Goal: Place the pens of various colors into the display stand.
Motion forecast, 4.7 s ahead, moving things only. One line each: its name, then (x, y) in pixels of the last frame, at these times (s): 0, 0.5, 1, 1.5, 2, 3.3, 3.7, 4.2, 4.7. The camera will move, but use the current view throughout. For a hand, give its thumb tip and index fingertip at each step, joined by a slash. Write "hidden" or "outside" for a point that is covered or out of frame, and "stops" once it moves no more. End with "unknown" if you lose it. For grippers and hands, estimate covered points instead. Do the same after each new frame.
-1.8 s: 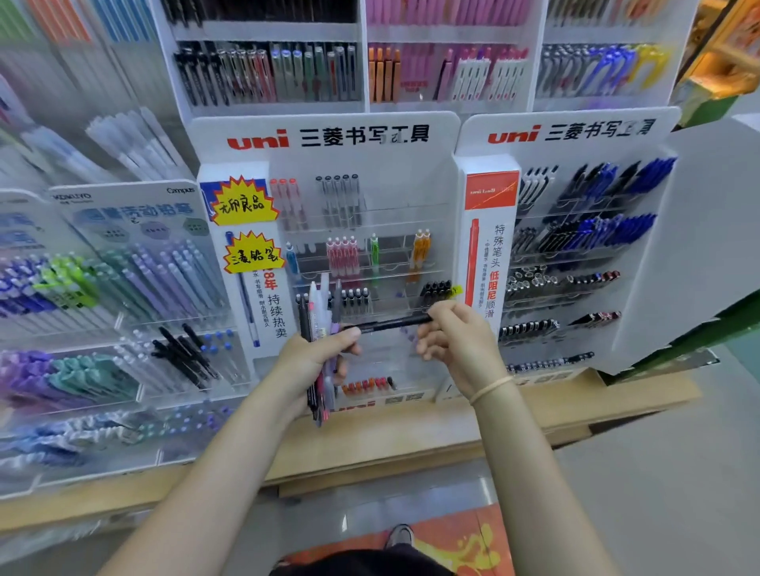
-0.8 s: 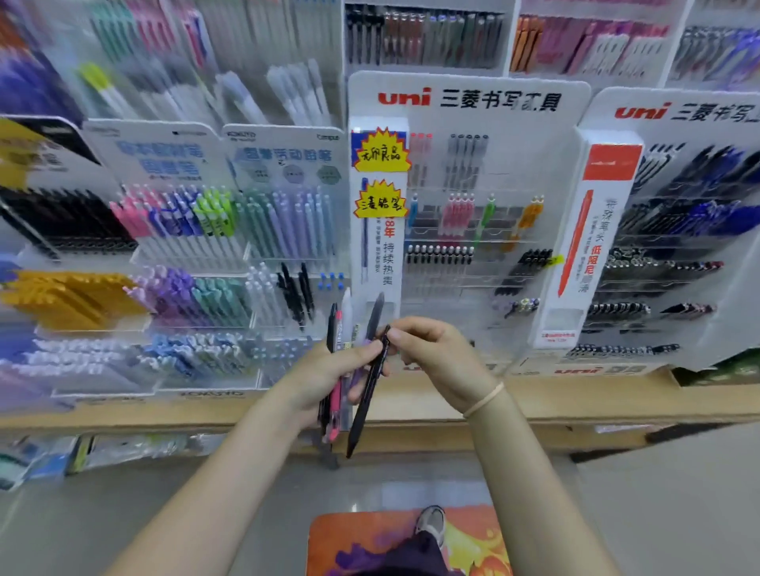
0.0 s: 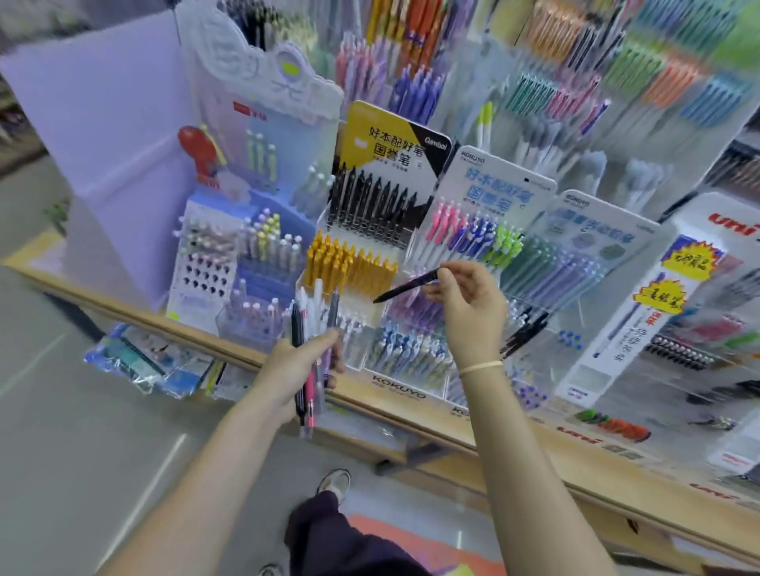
bundle of assorted pens: (311, 356) (316, 248) (298, 233) (278, 222) (266, 223) (577, 427) (627, 413) (666, 419) (680, 433)
black pen: (411, 285) (392, 190) (359, 185) (346, 176) hidden hidden hidden hidden hidden
purple pen: (329, 336) (334, 236) (315, 225) (298, 218) (340, 199) (684, 456) (734, 421) (723, 406) (693, 412)
pink gel pen: (310, 380) (320, 265) (296, 248) (269, 236) (260, 239) (567, 441) (619, 423) (664, 434) (682, 449)
black pen: (298, 362) (306, 250) (286, 231) (266, 223) (256, 223) (570, 415) (621, 402) (656, 418) (673, 433)
left hand: (338, 335)/(342, 348) (339, 225)/(345, 225) (322, 214)/(329, 218) (303, 212)/(316, 217) (294, 213)/(309, 224) (633, 431)/(616, 434) (665, 411)/(662, 416) (699, 403)/(694, 420) (709, 415)/(703, 423)
right hand: (444, 276)/(444, 273) (414, 188)/(414, 181) (370, 176)/(368, 175) (352, 168)/(357, 169) (360, 208)/(358, 211) (744, 470)/(734, 456) outside (746, 407)/(743, 404) (703, 409)/(693, 409)

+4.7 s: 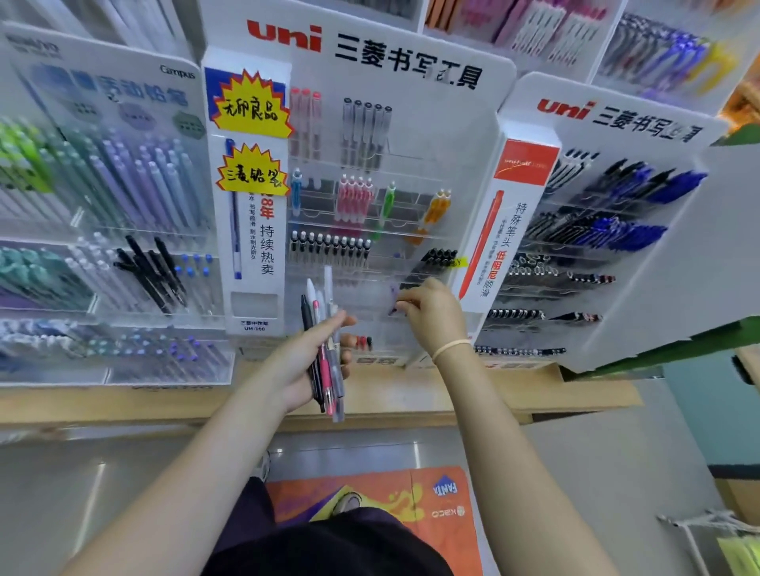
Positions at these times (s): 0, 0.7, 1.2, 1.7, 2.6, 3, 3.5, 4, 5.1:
bundle of assorted pens: (323, 347) (363, 343) (363, 341) (360, 335) (351, 243) (310, 216) (327, 214) (322, 216) (318, 229)
clear gel pen: hidden hidden (392, 330) (444, 300) (399, 273) (454, 78) (413, 128) (403, 127) (400, 136)
clear gel pen: hidden hidden hidden hidden hidden hidden hidden (341, 159) (415, 179)
pink gel pen: (324, 366) (358, 366) (360, 369) (363, 361) (360, 282) (318, 246) (328, 241) (321, 246) (318, 256)
black pen: (312, 350) (351, 346) (350, 344) (350, 335) (342, 247) (302, 215) (319, 213) (312, 223) (308, 230)
left hand: (350, 314)/(360, 322) (398, 332)/(400, 333) (405, 330)/(405, 332) (406, 315)/(404, 316) (405, 227)/(398, 230) (355, 181)/(349, 199) (373, 192)/(364, 209) (368, 200)/(359, 215) (368, 203)/(375, 208)
right hand: (402, 297)/(398, 300) (390, 288)/(393, 312) (408, 300)/(404, 306) (493, 269)/(482, 269) (398, 254)/(407, 246) (467, 72)/(478, 46) (421, 116)/(421, 98) (411, 111)/(412, 104) (435, 152)/(441, 164)

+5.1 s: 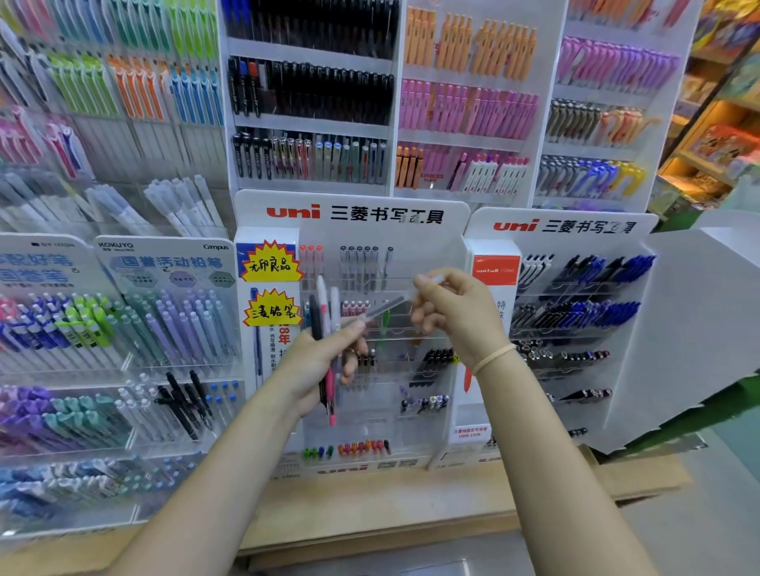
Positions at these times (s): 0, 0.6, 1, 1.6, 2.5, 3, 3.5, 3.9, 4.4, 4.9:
bundle of assorted pens: (327, 350) (357, 334) (350, 323) (345, 318) (340, 326) (331, 341) (348, 374) (329, 393) (351, 376) (358, 353)
clear gel pen: (401, 300) (397, 350) (442, 261) (398, 259) (397, 261) stops
clear gel pen: hidden (368, 309) (359, 293) (353, 285) (350, 298) (343, 312) (363, 356) (398, 360) (388, 377) (392, 351)
white pen: hidden (358, 309) (350, 299) (344, 291) (342, 302) (334, 317) (361, 344) (335, 364) (348, 348) (363, 321)
pink gel pen: (329, 374) (353, 362) (352, 348) (346, 338) (340, 349) (330, 364) (341, 399) (331, 418) (359, 405) (361, 380)
black pen: (318, 353) (347, 337) (343, 327) (337, 318) (332, 326) (323, 341) (342, 372) (324, 396) (343, 378) (353, 353)
left hand: (366, 325)/(373, 326) (397, 319)/(397, 325) (390, 300)/(389, 309) (379, 286)/(382, 303) (377, 302)/(376, 312) (367, 320)/(373, 330) (393, 361)/(397, 373) (371, 369)/(376, 372) (389, 355)/(391, 359) (398, 332)/(403, 345)
right hand: (414, 280)/(421, 288) (412, 303)/(406, 304) (447, 245)/(442, 247) (399, 241)/(400, 243) (394, 250)/(399, 246) (397, 261)/(401, 252) (367, 322)/(369, 332) (431, 345)/(428, 347) (408, 378)/(408, 369) (410, 308)/(398, 308)

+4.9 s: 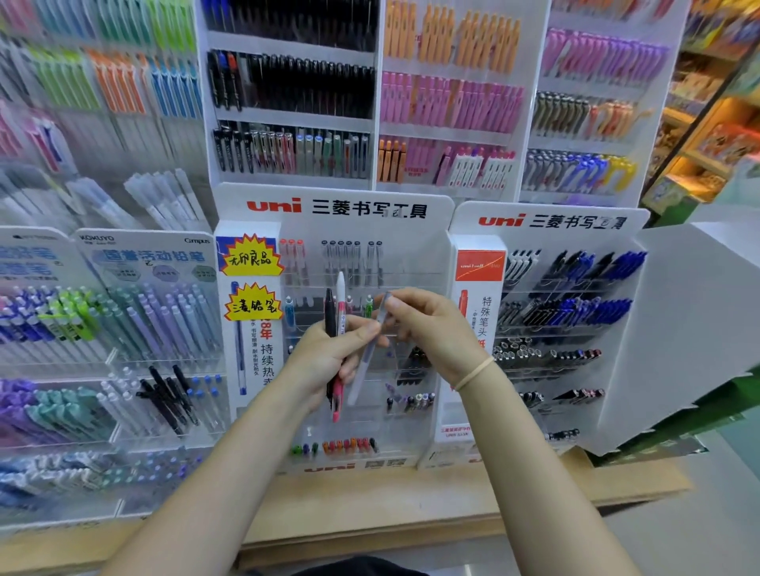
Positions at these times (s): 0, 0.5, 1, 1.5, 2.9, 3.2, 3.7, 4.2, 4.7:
bundle of assorted pens: (336, 347) (340, 311) (337, 310) (337, 318) (339, 388) (315, 397) (319, 410) (319, 404) hidden
clear gel pen: (370, 344) (415, 221) (388, 254) (388, 262) stops
white pen: (341, 315) (345, 288) (346, 291) (349, 294) (371, 398) (381, 366) (378, 344) (367, 358) (367, 358)
pink gel pen: (338, 374) (344, 325) (340, 321) (337, 328) (345, 378) (319, 391) (329, 395) (334, 389) (370, 375)
black pen: (330, 347) (334, 316) (330, 317) (327, 329) (336, 391) (313, 399) (313, 415) (312, 410) (306, 396)
left hand: (376, 325)/(382, 339) (373, 294)/(366, 295) (364, 288)/(384, 284) (364, 303)/(382, 311) (380, 366)/(391, 381) (354, 362)/(360, 369) (340, 383)/(354, 384) (337, 390)/(349, 390) (340, 384)/(345, 374)
right hand: (389, 302)/(377, 302) (428, 211)/(427, 196) (392, 241)/(395, 234) (398, 234)/(395, 231) (397, 346)/(386, 344) (401, 341)/(394, 335) (386, 334)/(382, 329) (368, 348)/(372, 338) (409, 366)/(405, 368)

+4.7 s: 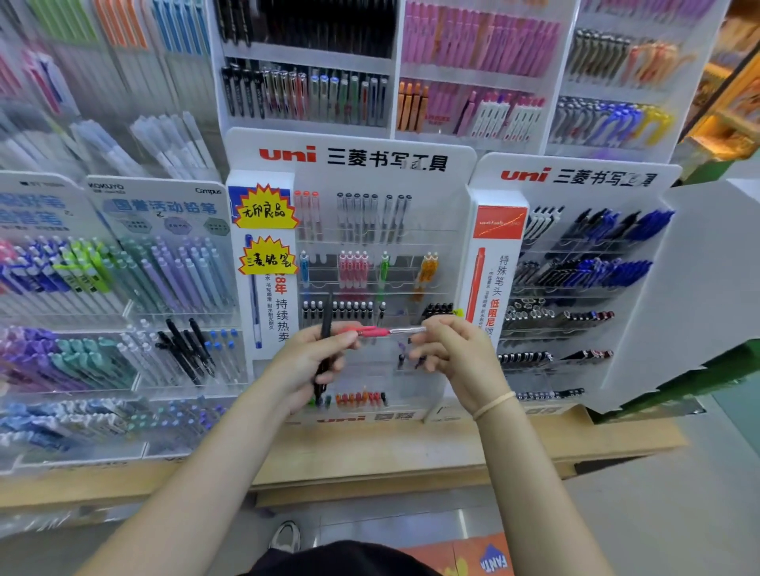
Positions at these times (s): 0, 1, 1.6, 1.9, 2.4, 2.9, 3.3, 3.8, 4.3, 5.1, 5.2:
pink gel pen: (386, 331) (417, 436) (404, 392) (400, 396) (396, 396) hidden hidden hidden hidden hidden hidden
black pen: (323, 350) (391, 424) (373, 455) (375, 457) (379, 448) (355, 401) (178, 377) outside outside outside outside
left hand: (356, 339)/(361, 330) (417, 405)/(424, 407) (374, 438)/(391, 430) (374, 439)/(393, 431) (384, 440)/(392, 425) (350, 404)/(346, 401) (181, 375)/(176, 379) outside outside stops
right hand: (425, 323)/(421, 325) (439, 389)/(431, 385) (409, 389)/(405, 384) (404, 387)/(401, 381) (398, 391)/(395, 388) (391, 410)/(390, 399) (222, 381)/(220, 366) outside outside outside outside

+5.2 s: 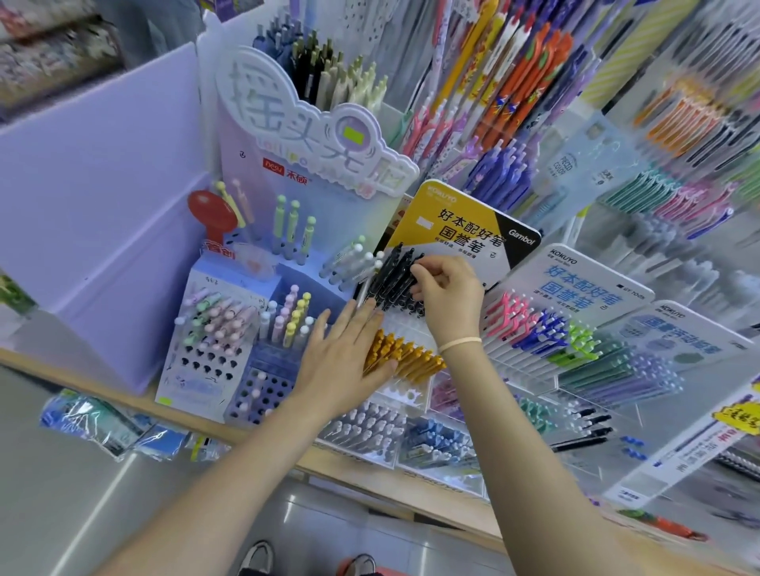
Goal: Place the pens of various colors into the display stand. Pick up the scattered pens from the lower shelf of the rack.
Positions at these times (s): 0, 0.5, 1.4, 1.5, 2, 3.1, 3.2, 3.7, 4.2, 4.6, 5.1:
handful of colorful pens: hidden hidden hidden hidden (612, 555) (615, 548) (615, 550) (614, 553) (611, 558) (610, 553) outside
left hand: (395, 356)/(379, 305) (393, 347)/(378, 307) outside outside (575, 562)/(571, 532) (606, 555)/(623, 524) (607, 557)/(629, 532) (609, 560)/(614, 535) (604, 564)/(601, 545) (600, 559)/(599, 548) outside
right hand: (417, 265)/(416, 266) (412, 283)/(423, 271) outside outside (586, 575)/outside (608, 561)/(629, 561) (608, 561)/(628, 560) (611, 565)/(627, 559) outside/(637, 575) outside outside

